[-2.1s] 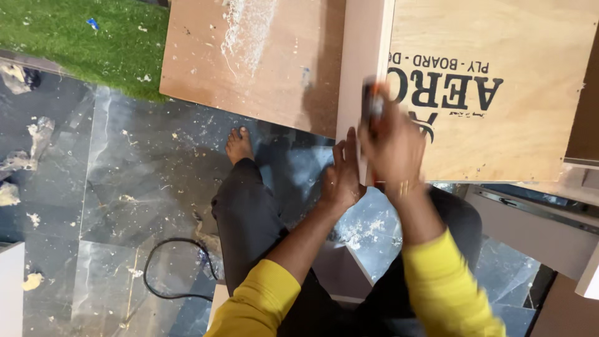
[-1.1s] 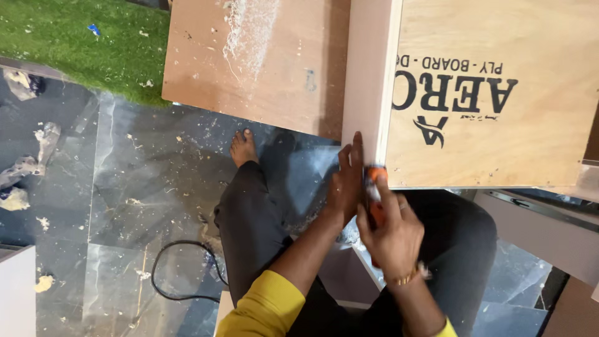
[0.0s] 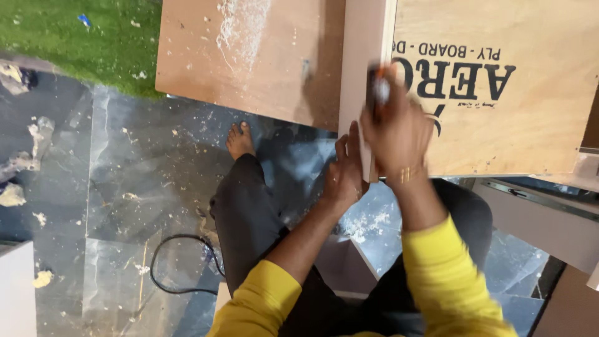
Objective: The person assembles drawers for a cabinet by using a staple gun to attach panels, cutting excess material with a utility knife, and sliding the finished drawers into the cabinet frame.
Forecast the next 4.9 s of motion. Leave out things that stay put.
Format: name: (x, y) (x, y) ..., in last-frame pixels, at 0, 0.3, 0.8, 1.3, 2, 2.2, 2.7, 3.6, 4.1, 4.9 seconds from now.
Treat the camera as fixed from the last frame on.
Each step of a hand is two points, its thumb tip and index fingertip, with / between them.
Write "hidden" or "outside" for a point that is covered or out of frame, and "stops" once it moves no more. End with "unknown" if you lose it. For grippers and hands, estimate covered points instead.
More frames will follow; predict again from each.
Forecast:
small hand plane with orange knob: (379, 103) (420, 54) (427, 245) (385, 176) (380, 130) (371, 207) (366, 154) (377, 161) (377, 221) (380, 103)
plywood drawer with white front and AERO print: (477, 75) (481, 77) (477, 92) (481, 92) (478, 95) (483, 91) (482, 91) (477, 94) (486, 100) (482, 101)
left hand: (361, 174)/(349, 125) (372, 184)/(352, 122) (378, 151)/(358, 121) (367, 183)/(359, 116) (366, 161)/(357, 119) (363, 158)/(354, 116) (366, 164)/(357, 122) stops
right hand: (372, 103)/(389, 74) (415, 54)/(441, 12) (452, 251)/(424, 223) (369, 185)/(398, 143) (362, 138)/(389, 98) (357, 208)/(377, 171) (358, 159)/(379, 123) (363, 162)/(387, 129) (363, 218)/(384, 183) (366, 112)/(388, 73)

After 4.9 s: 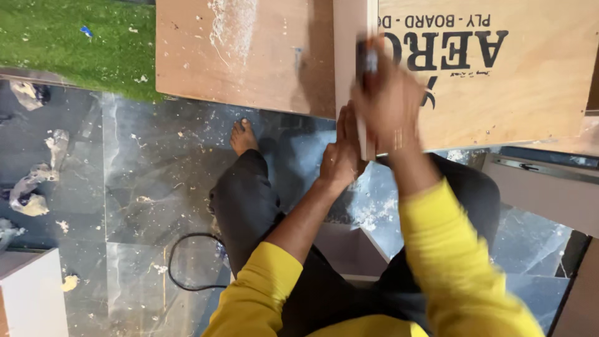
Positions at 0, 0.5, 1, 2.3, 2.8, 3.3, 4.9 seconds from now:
small hand plane with orange knob: (368, 75) (372, 189) hidden outside (390, 101) outside outside
plywood drawer with white front and AERO print: (473, 66) (472, 58) (481, 49) (478, 36) (490, 31) (482, 27) (485, 47)
left hand: (363, 143)/(346, 102) (362, 145)/(347, 105) (365, 153)/(355, 108) (374, 159)/(358, 113) (376, 147)/(361, 102) stops
right hand: (355, 85)/(373, 43) (358, 184)/(377, 143) unknown

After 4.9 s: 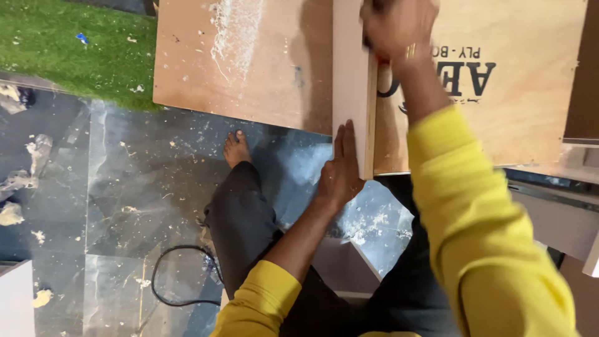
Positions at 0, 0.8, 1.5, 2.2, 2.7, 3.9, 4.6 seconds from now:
small hand plane with orange knob: (376, 19) (374, 58) (388, 77) (359, 136) (356, 167) (361, 177) (363, 180)
plywood drawer with white front and AERO print: (463, 75) (456, 90) stops
left hand: (357, 167)/(342, 122) (373, 180)/(345, 120) (362, 159)/(344, 104) (357, 155)/(337, 113) (355, 158)/(337, 117) (352, 153)/(342, 117) (357, 157)/(344, 121)
right hand: (364, 31)/(380, 19) (367, 49)/(379, 39) (374, 71)/(392, 53) (344, 141)/(365, 104) (341, 168)/(359, 131) (347, 175)/(365, 138) (355, 175)/(363, 143)

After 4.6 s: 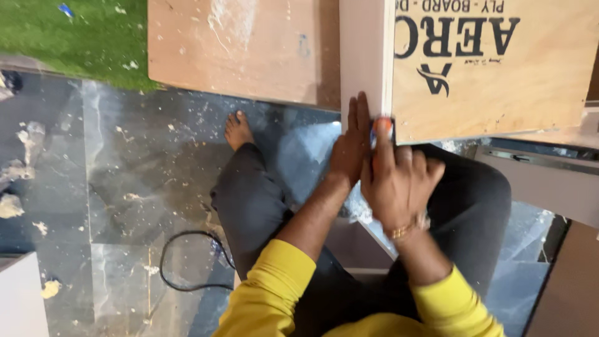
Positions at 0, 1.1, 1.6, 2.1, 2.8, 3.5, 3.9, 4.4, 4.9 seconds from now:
small hand plane with orange knob: (382, 154) hidden (400, 147) outside outside (547, 256) (533, 251) (528, 259) (517, 281)
plywood drawer with white front and AERO print: (477, 56) (491, 37) (500, 29) (494, 27) (495, 23) (512, 31) (532, 35) (540, 28) (517, 47)
left hand: (371, 134)/(358, 96) (382, 142)/(375, 103) (388, 142)/(380, 100) (383, 147)/(376, 103) (378, 146)/(373, 102) (390, 139)/(373, 97) (384, 162)/(371, 119) (370, 159)/(359, 120) (351, 153)/(345, 110)

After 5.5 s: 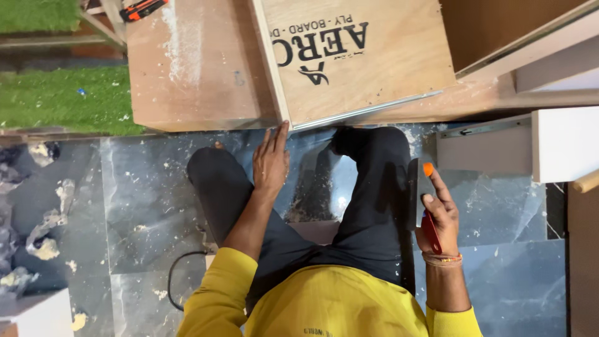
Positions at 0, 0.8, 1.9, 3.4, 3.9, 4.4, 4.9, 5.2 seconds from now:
small hand plane with orange knob: (421, 197) (473, 172) (553, 158) hidden (548, 143) stops
plywood drawer with white front and AERO print: (351, 42) (342, 15) (342, 15) (287, 33) (280, 62) (337, 84) (351, 87) (352, 100)
left hand: (287, 153)/(283, 123) (282, 158)/(281, 134) (272, 138)/(252, 114) (107, 1)/outside (122, 134)/(110, 131) (198, 205)/(184, 189) (151, 119)/(161, 115) (209, 80)/(213, 90)
right hand: (425, 197)/(428, 167) (471, 170)/(497, 152) (524, 151)/(549, 150) (380, 161)/(364, 163) (472, 92)/(433, 94) (401, 171)/(367, 167) (381, 174)/(350, 163) (399, 185)/(373, 174)

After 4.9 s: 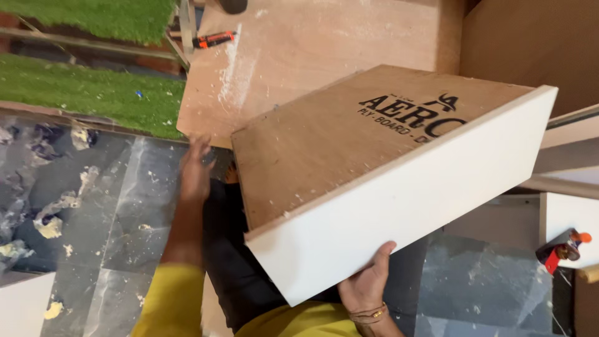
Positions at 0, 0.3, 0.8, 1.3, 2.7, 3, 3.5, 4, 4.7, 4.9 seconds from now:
small hand plane with orange knob: (563, 249) (563, 249) (563, 249) (563, 249) (563, 249) (563, 249) (557, 258) (499, 250) (355, 185) (354, 194)
plywood drawer with white front and AERO print: (384, 164) (380, 170) (369, 162) (315, 106) (296, 103) (300, 96) (296, 96) (296, 96) (284, 105) (286, 102)
left hand: (195, 140)/(202, 135) (252, 113)/(251, 121) (246, 138)/(245, 141) (214, 141)/(213, 144) (211, 120)/(198, 122) (288, 131)/(272, 108) (346, 142)/(348, 125) (338, 126)/(332, 105) stops
right hand: (393, 246)/(365, 225) (407, 259)/(383, 239) (422, 235)/(395, 220) (408, 140)/(381, 140) (365, 144)/(360, 142) (413, 190)/(416, 179) (541, 248)/(573, 256) (508, 260)/(507, 244) (346, 196)/(362, 170) (347, 203)/(362, 176)

